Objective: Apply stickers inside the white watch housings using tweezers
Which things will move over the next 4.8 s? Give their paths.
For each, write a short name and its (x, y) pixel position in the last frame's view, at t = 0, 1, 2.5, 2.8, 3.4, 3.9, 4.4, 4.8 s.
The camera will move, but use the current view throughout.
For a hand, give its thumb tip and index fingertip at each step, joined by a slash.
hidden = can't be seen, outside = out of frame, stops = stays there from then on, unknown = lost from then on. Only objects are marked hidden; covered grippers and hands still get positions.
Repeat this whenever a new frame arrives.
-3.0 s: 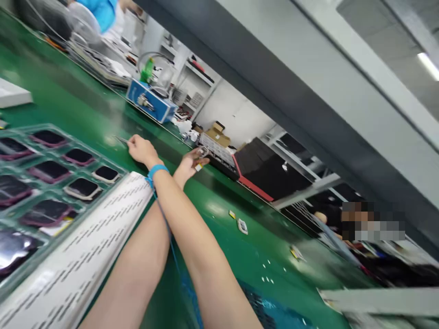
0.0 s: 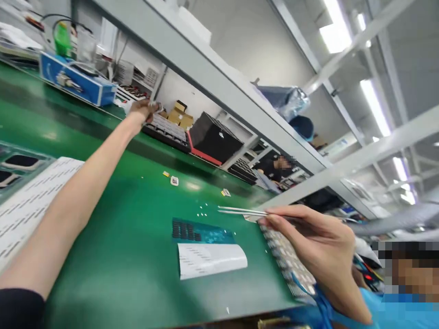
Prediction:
metal tweezers: (250, 212) (228, 220) (226, 225) (242, 218) (230, 224) (226, 224) (225, 224) (247, 224)
white watch housing with battery: hidden (205, 236) hidden (207, 248) (211, 247) (210, 249) (209, 248) (208, 243)
small white sticker: hidden hidden (222, 245) (225, 229) (217, 243) (214, 244) hidden hidden
right hand: (262, 207)/(263, 209) (221, 221)/(227, 232) (222, 226)/(218, 238) (234, 217)/(228, 225) (224, 226)/(219, 238) (220, 227)/(216, 239) (215, 231)/(213, 240) (232, 225)/(228, 232)

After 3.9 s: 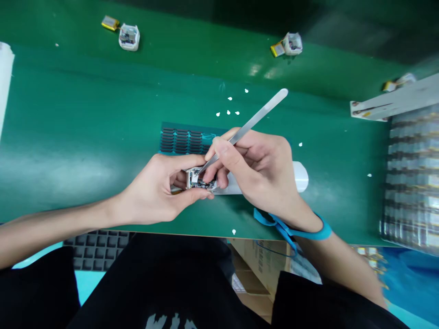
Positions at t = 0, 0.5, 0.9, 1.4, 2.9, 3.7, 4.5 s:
metal tweezers: (243, 131) (246, 131) (347, 120) (255, 142) (243, 174) (247, 225) (238, 223)
white watch housing with battery: (201, 178) (199, 177) (203, 169) (210, 167) hidden (203, 133) (199, 144)
left hand: (213, 191)/(215, 189) (204, 181)/(221, 178) (204, 169)/(218, 156) (197, 167)/(206, 166) unknown
right hand: (211, 139)/(212, 163) (203, 149)/(206, 166) (271, 130)/(249, 150) (230, 145)/(223, 156) (235, 139)/(219, 129) (213, 193)/(205, 182) (206, 191)/(198, 183)

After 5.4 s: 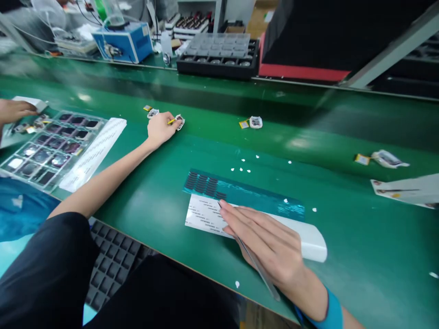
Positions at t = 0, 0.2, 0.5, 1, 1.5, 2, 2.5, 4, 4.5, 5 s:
metal tweezers: (252, 258) (253, 264) (254, 272) (263, 254) (281, 234) (269, 231) (261, 238) (251, 237) (299, 227) (270, 234)
white watch housing with battery: (153, 113) (151, 113) (148, 112) (181, 129) (224, 209) (217, 206) (217, 202) (203, 214) (202, 206) (211, 203)
left hand: (180, 122)/(174, 123) (168, 109)/(162, 107) (155, 114)/(148, 111) (186, 127)/(176, 122) (227, 204)/(224, 206) (221, 202)/(225, 207) (220, 197)/(225, 201) (220, 223)/(218, 223) (217, 217)/(219, 215) (216, 207)/(220, 207)
right hand: (229, 223)/(219, 214) (230, 226)/(220, 217) (232, 230)/(223, 219) (236, 219)/(225, 207) (249, 218)/(234, 209) (243, 216)/(229, 205) (238, 225)/(227, 206) (233, 233)/(225, 220) (267, 220)/(256, 198) unknown

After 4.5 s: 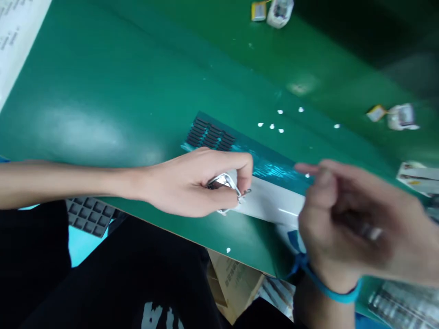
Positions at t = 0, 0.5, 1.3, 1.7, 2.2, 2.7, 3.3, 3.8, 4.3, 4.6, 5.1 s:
metal tweezers: (357, 224) (309, 227) (242, 232) (232, 231) (245, 239) (299, 252) (286, 197) (339, 166) (297, 170) (297, 169) (315, 169)
white watch housing with battery: (225, 190) (232, 188) (231, 190) (228, 193) (226, 192) (226, 204) (229, 198) (225, 189) (226, 184) (222, 182) (221, 182)
left hand: (230, 194)/(238, 195) (230, 179)/(239, 180) (230, 192)/(237, 188) (229, 189)/(232, 191) (225, 186)/(235, 189) (229, 201)/(232, 210) (240, 202)/(252, 198) (236, 190)/(241, 192) (238, 184)/(243, 188) (234, 180)/(237, 184) (232, 182)/(237, 184)

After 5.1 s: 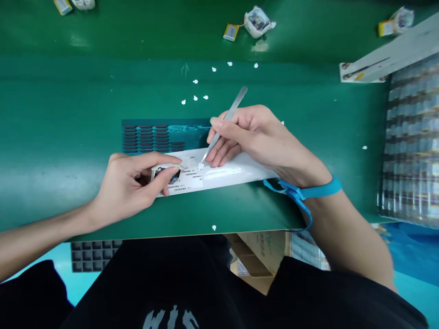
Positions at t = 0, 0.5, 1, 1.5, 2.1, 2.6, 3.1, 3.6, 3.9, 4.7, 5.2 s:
metal tweezers: (224, 125) (218, 140) (213, 139) (210, 143) (231, 126) (217, 146) (244, 155) (209, 202) (204, 204) (205, 202) (216, 202)
white watch housing with battery: (167, 175) (174, 187) (175, 190) (175, 192) (161, 166) (173, 164) hidden (110, 124) (108, 133) (99, 127) (101, 126)
small white sticker: (201, 165) (170, 188) hidden hidden hidden hidden hidden hidden hidden hidden hidden
left hand: (177, 170)/(184, 170) (182, 199)/(201, 186) (186, 202)/(193, 193) (185, 198)/(189, 199) (164, 163)/(172, 158) (164, 166)/(179, 158) (106, 100)/(106, 111) (143, 131)/(135, 136) (150, 137)/(130, 148) (157, 139)/(132, 148) (148, 132)/(136, 141)
right hand: (201, 118)/(209, 148) (187, 144)/(190, 168) (183, 147)/(191, 169) (180, 154)/(186, 171) (202, 130)/(196, 150) (192, 149)/(183, 147) (213, 148)/(181, 130) (186, 177)/(169, 175) (183, 175)/(163, 178) (182, 180)/(162, 172) (188, 181)/(167, 178)

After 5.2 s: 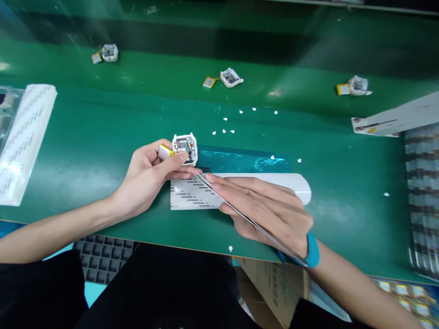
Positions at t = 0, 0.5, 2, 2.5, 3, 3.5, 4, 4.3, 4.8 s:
metal tweezers: (247, 218) (242, 216) (252, 201) (260, 195) (279, 197) (237, 201) (240, 205) (242, 199) (239, 214)
white watch housing with battery: (185, 150) (184, 149) (101, 69) stops
white watch housing with battery: (110, 53) (110, 53) (90, 51) (86, 66) (132, 85) (219, 182) (195, 180) (202, 192) (209, 202)
left hand: (194, 154)/(182, 159) (195, 152)/(182, 159) (97, 40)/(88, 40) (95, 52)/(93, 53) (132, 75)/(125, 78) (212, 175)/(220, 167) (203, 174)/(212, 166) (209, 186)/(216, 180) (211, 195)/(218, 192)
right hand: (220, 197)/(208, 191) (218, 198)/(203, 190) (241, 186)/(221, 176) (244, 182)/(223, 172) (254, 181)/(237, 188) (220, 182)/(216, 170) (221, 182)/(210, 178) (227, 178)/(214, 179) (229, 181)/(213, 175)

